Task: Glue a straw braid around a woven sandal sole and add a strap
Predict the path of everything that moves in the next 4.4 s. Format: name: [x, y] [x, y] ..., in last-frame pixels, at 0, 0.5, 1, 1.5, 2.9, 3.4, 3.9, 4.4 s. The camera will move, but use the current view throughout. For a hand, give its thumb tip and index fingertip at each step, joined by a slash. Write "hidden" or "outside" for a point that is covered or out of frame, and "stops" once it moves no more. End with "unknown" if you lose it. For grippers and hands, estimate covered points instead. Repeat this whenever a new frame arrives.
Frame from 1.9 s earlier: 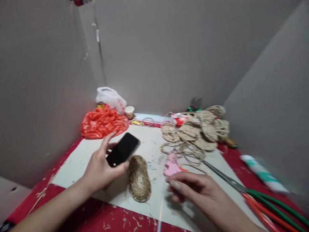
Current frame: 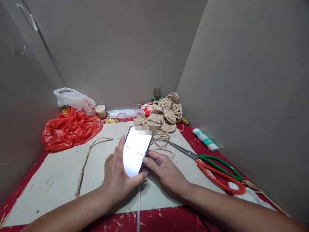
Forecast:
black smartphone: [136, 151] [135, 155] [133, 160] [135, 157] [45, 169] stops
left hand: [142, 171]/[121, 138] [122, 145]/[131, 147] [127, 148]/[141, 151] [126, 148]/[148, 157] [21, 158]/[33, 170] [140, 176]/[140, 174] [140, 171]/[143, 179] [128, 153]/[129, 158]
right hand: [142, 158]/[138, 161] [145, 154]/[139, 151] [145, 160]/[137, 159] [146, 155]/[140, 155] [139, 168]/[137, 159] [140, 171]/[135, 154] [141, 170]/[137, 153] [150, 171]/[146, 155]

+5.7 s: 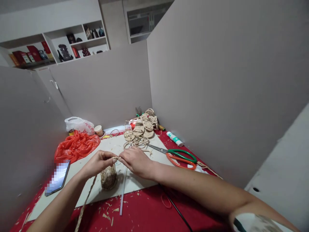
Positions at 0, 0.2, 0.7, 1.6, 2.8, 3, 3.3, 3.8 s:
short straw braid: [91, 188] [101, 151] [118, 161] [117, 162] [115, 163] [115, 165] [115, 167] [117, 166]
left hand: [118, 160]/[121, 163] [110, 147]/[109, 142] [122, 159]/[122, 164] [119, 167]/[118, 168] [117, 165]/[117, 166] [117, 166]/[116, 165] [119, 168]/[116, 169] [119, 171]/[118, 169]
right hand: [120, 161]/[121, 162] [124, 147]/[124, 153] [120, 161]/[117, 169] [117, 171]/[120, 177] [120, 171]/[120, 172] [116, 170]/[120, 172] [115, 174]/[120, 177] [117, 174]/[121, 175]

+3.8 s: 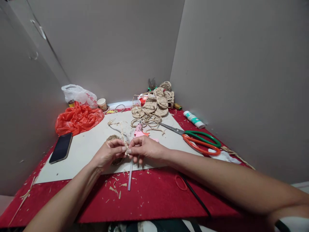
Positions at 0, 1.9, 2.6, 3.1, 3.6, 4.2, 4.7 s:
short straw braid: [126, 143] [127, 135] [128, 133] [131, 134] [131, 133] [133, 131] [130, 136]
right hand: [125, 151]/[130, 152] [132, 147]/[129, 148] [131, 145]/[130, 148] [131, 143]/[128, 146] [130, 140]/[129, 144] [132, 134]/[130, 140] [130, 141]/[132, 146]

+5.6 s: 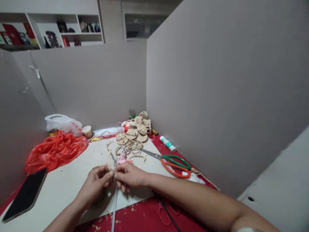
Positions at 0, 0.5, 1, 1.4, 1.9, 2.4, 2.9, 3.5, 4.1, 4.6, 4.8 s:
left hand: [116, 170]/[114, 177] [116, 171]/[115, 181] [117, 172]/[119, 180] [117, 172]/[118, 178] [115, 172]/[113, 176] [116, 173]/[112, 180] [115, 171]/[111, 181] [115, 174]/[115, 182] [112, 166]/[110, 177] [112, 166]/[114, 173] [113, 167]/[115, 174]
right hand: [115, 174]/[116, 180] [113, 173]/[116, 178] [112, 171]/[117, 177] [114, 171]/[118, 176] [114, 173]/[117, 176] [116, 175]/[121, 182] [117, 174]/[119, 180] [118, 177]/[120, 180] [114, 180]/[115, 183] [112, 166]/[103, 167] [112, 168]/[104, 167]

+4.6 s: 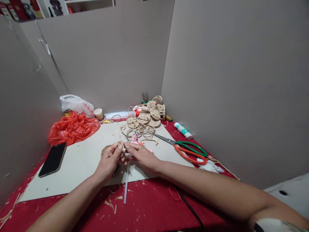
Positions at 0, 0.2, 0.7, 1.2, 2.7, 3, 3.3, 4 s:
short straw braid: [122, 143] [124, 144] [124, 145] [126, 141] [111, 131] [117, 143] [119, 158] [99, 153]
left hand: [125, 145]/[126, 152] [126, 147]/[127, 153] [127, 147]/[130, 152] [123, 148]/[126, 149] [96, 134]/[97, 139] [112, 139]/[118, 131] [122, 157]/[122, 162] [102, 155]/[102, 155]
right hand: [125, 145]/[116, 146] [125, 147]/[117, 146] [125, 148]/[123, 149] [130, 138]/[131, 142] [142, 122]/[146, 130] [124, 142]/[129, 149] [123, 166]/[129, 169] [131, 159]/[131, 163]

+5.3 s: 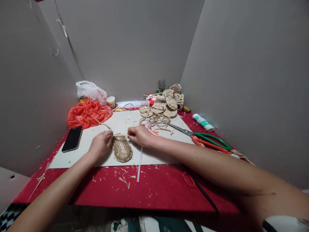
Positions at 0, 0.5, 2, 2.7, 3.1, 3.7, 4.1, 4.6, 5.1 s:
short straw braid: [115, 135] [119, 131] [123, 133] [122, 129] [118, 128] [118, 127] [119, 129] [121, 128] [120, 125]
woven straw sandal sole: [122, 148] [121, 145] [127, 147] [126, 148] [126, 147] [127, 148] [128, 153] [128, 150] [126, 149]
left hand: [112, 137]/[115, 135] [121, 129]/[120, 128] [122, 127]/[122, 122] [126, 137]/[117, 119] [126, 134]/[119, 118] [126, 133]/[126, 129] [129, 135]/[128, 135] [130, 136]/[128, 134] [128, 136]/[124, 132]
right hand: [131, 138]/[130, 139] [130, 142]/[130, 143] [130, 135]/[131, 133] [129, 136]/[130, 131] [129, 137]/[130, 137] [128, 136]/[129, 136] [128, 141]/[128, 142] [128, 140]/[128, 139] [129, 138]/[128, 138]

